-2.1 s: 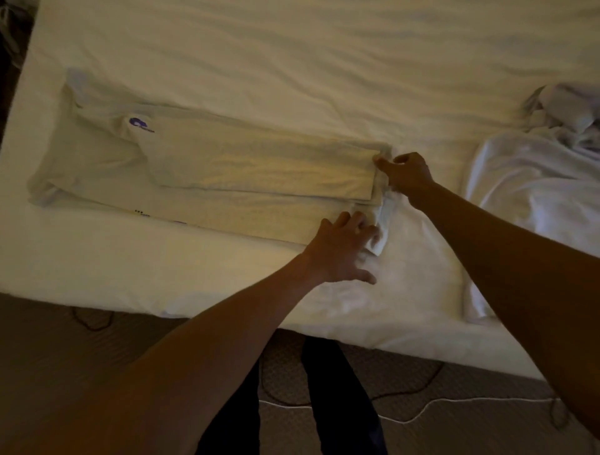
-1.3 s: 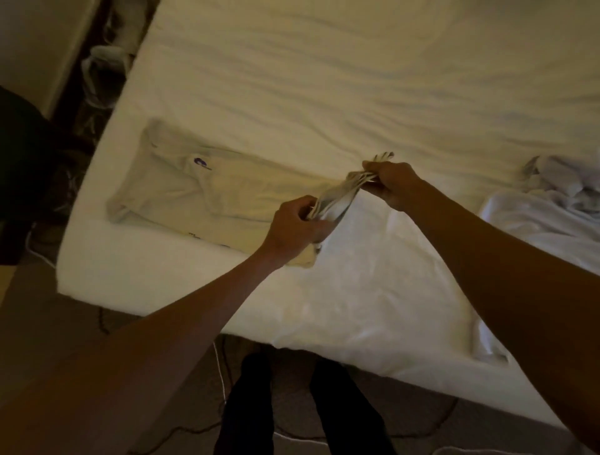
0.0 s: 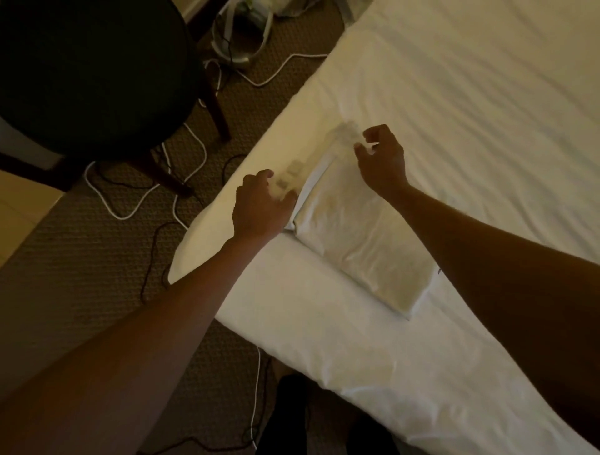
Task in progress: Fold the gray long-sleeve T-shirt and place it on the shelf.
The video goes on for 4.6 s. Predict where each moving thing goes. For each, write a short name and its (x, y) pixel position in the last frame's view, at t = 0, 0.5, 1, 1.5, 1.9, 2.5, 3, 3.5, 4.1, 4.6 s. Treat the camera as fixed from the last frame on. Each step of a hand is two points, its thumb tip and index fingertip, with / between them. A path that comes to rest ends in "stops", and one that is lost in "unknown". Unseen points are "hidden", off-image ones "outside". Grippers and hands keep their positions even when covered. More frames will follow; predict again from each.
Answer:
gray long-sleeve T-shirt with purple NEPAL print: (361, 225) (366, 229) (400, 141) (541, 288) (498, 332) (489, 345) (486, 336) outside hidden hidden
left hand: (296, 190)/(274, 177) (322, 217)/(301, 204) (361, 136)/(343, 126) (569, 368)/(535, 390) (563, 419)/(529, 398) (552, 344)/(562, 293) (573, 357)/(542, 326) outside unknown
right hand: (356, 143)/(365, 137) (336, 155)/(356, 164) outside/(448, 49) outside/(550, 216) outside/(582, 328) (541, 408)/(541, 432) (504, 404)/(497, 399) outside unknown

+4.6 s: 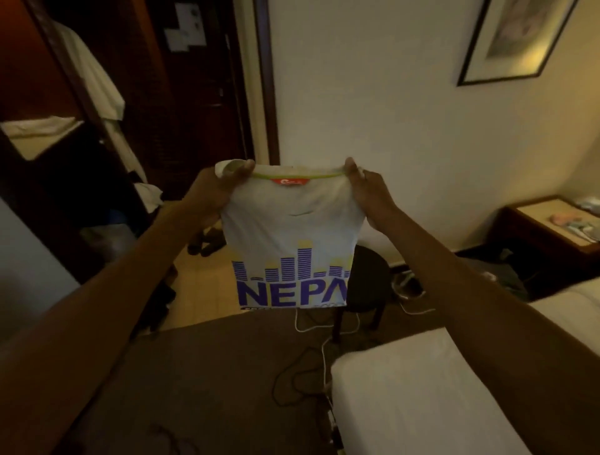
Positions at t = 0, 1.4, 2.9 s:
gray long-sleeve T-shirt with purple NEPAL print: (292, 239) (149, 98) (135, 84)
left hand: (255, 165)/(255, 172) (119, 62)/(121, 72) (115, 68)/(116, 71)
right hand: (347, 159)/(340, 184) (165, 58)/(170, 74) (141, 62)/(142, 72)

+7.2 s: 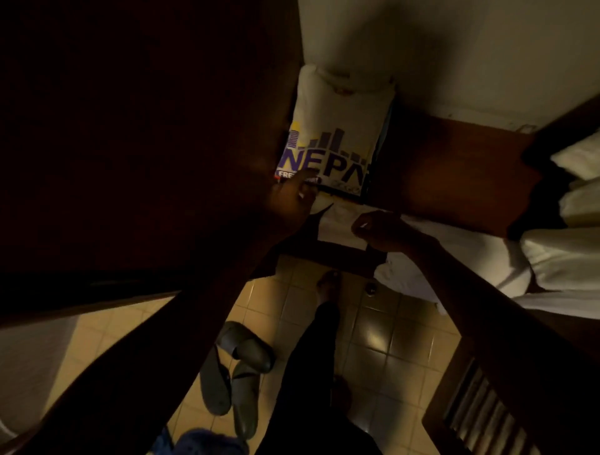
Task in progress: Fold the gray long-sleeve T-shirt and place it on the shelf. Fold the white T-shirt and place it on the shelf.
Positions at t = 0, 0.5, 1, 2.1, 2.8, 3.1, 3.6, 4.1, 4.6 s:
left hand: (315, 182)/(313, 175) outside/(160, 404) outside outside outside outside outside outside outside
right hand: (354, 228)/(353, 231) (222, 422)/(248, 412) outside outside outside outside outside outside outside

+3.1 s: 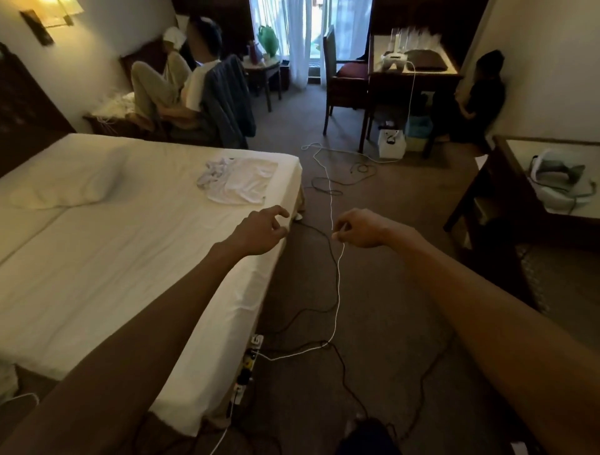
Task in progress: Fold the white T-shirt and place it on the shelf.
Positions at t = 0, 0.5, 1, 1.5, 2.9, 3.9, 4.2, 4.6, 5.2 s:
white T-shirt with Colour Run print: (239, 180) (239, 180) (239, 180) (239, 180) (227, 153) (164, 143) (138, 149) (139, 159) (132, 157)
left hand: (286, 229)/(287, 217) (314, 148)/(311, 143) (271, 132)/(269, 133) (252, 145)/(251, 148) (218, 155)/(221, 152) (97, 43)/(102, 44) (77, 16)/(73, 31) (77, 54)/(68, 59) (34, 79)/(37, 82)
right hand: (334, 235)/(334, 234) (350, 141)/(349, 143) (301, 124)/(301, 126) (270, 138)/(273, 141) (227, 145)/(235, 144) (133, 57)/(132, 55) (114, 55)/(117, 59) (91, 51)/(90, 52) (80, 40)/(85, 48)

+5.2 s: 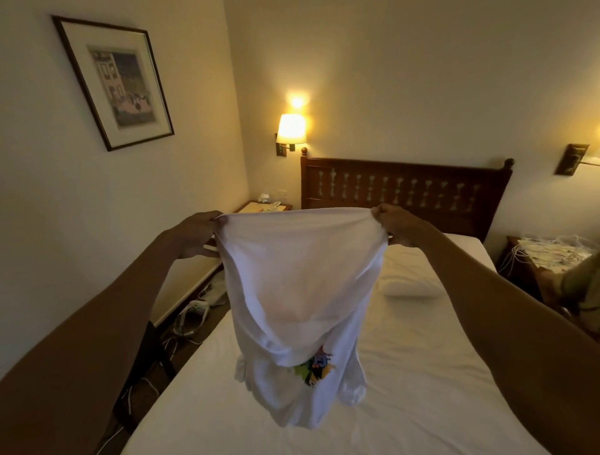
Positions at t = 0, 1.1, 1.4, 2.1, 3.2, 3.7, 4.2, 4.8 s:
white T-shirt with Colour Run print: (300, 314) (300, 293) (288, 283) (297, 320) (260, 290) (283, 324) (285, 330) (276, 319)
left hand: (226, 222)/(235, 224) (192, 236)/(198, 237) (199, 215)/(197, 229) (156, 269)/(145, 279) (123, 248)/(123, 249) (116, 295)/(107, 286) (96, 288)/(110, 284) (77, 284)/(77, 278)
right hand: (370, 210)/(367, 218) (359, 187)/(369, 197) (365, 177)/(360, 182) (354, 183)/(354, 187) (356, 176)/(353, 173) unknown

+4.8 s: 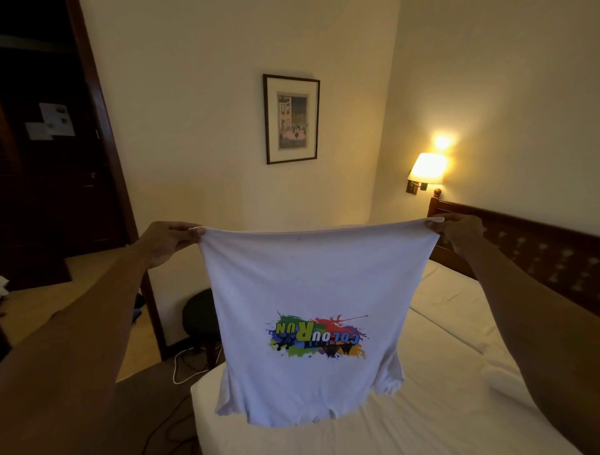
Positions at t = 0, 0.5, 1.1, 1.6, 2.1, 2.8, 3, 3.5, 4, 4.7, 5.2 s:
white T-shirt with Colour Run print: (314, 319) (303, 316) (272, 286) (273, 283) (323, 388) outside outside outside outside outside outside
left hand: (200, 232)/(202, 230) (194, 240)/(194, 241) (193, 210)/(193, 211) (193, 261)/(195, 260) (249, 437)/(252, 436) outside outside outside outside outside outside
right hand: (427, 223)/(433, 219) (404, 239)/(409, 238) (343, 211)/(349, 212) (354, 249)/(357, 251) (408, 379)/(413, 386) outside outside outside outside outside outside

